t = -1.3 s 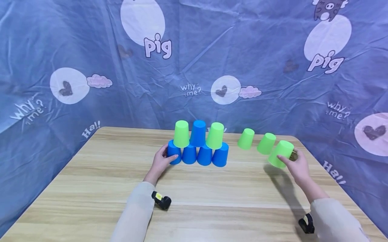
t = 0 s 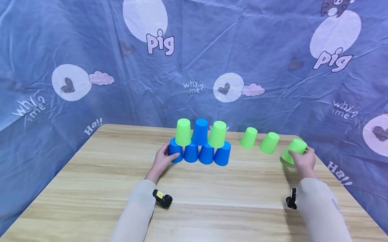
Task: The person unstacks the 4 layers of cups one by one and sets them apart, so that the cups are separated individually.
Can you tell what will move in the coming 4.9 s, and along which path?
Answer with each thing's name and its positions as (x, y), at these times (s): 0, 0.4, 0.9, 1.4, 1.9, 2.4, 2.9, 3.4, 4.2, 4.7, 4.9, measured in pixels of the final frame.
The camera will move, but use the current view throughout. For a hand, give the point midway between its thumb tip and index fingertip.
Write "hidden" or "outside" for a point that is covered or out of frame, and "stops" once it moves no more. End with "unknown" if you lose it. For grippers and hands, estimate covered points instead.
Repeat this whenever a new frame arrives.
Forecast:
right hand: (306, 150) (305, 151) (304, 151) (304, 152) (306, 152) (307, 153) (306, 150) (304, 148) (286, 143) (273, 140) (269, 140)

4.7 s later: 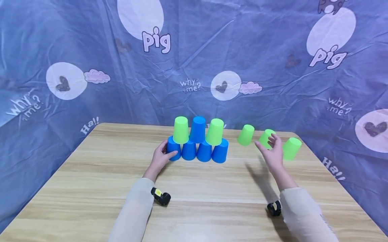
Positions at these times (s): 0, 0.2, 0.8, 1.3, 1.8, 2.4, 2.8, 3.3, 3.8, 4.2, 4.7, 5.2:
green plastic cup: (215, 132) (215, 132) (215, 132) (215, 132) (215, 132) (215, 133) (215, 133) (215, 133) (219, 131) (233, 131) (248, 135) (266, 144)
right hand: (270, 138) (265, 137) (251, 136) (241, 133) (232, 131) (223, 131) (221, 131) (221, 131) (226, 129) (240, 130) (256, 133) (274, 142)

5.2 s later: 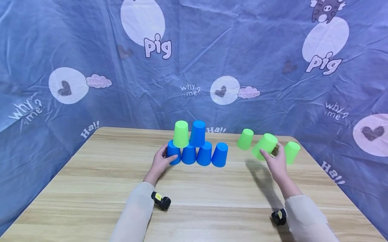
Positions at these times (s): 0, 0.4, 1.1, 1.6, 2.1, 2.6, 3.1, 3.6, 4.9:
green plastic cup: (265, 147) (274, 151) (287, 156) (300, 162) (307, 166) (310, 168) stops
right hand: (273, 145) (283, 149) (298, 155) (312, 162) (319, 167) (322, 169) (325, 170) (325, 168) (325, 150)

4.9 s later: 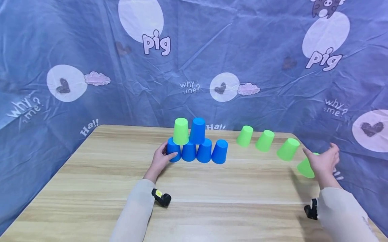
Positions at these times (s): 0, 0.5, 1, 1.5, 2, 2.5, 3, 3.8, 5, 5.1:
blue plastic cup: (198, 131) (198, 131) (198, 131) (198, 131) (198, 131) (198, 131) (198, 131) (197, 130) (210, 131) (212, 130)
right hand: (325, 146) (306, 136) (282, 128) (260, 124) (241, 124) (226, 126) (214, 127) (203, 127) (215, 127) (218, 127)

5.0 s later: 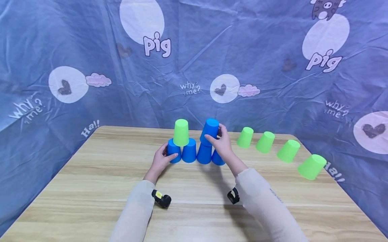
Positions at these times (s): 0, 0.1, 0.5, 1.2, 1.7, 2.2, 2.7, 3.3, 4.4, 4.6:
blue plastic cup: (210, 132) (212, 132) (223, 131) (247, 139) (262, 145) (271, 148) (278, 153) (282, 154) (285, 159) (284, 159)
right hand: (215, 128) (218, 128) (229, 128) (254, 136) (270, 143) (280, 146) (288, 150) (292, 152) (295, 157) unknown

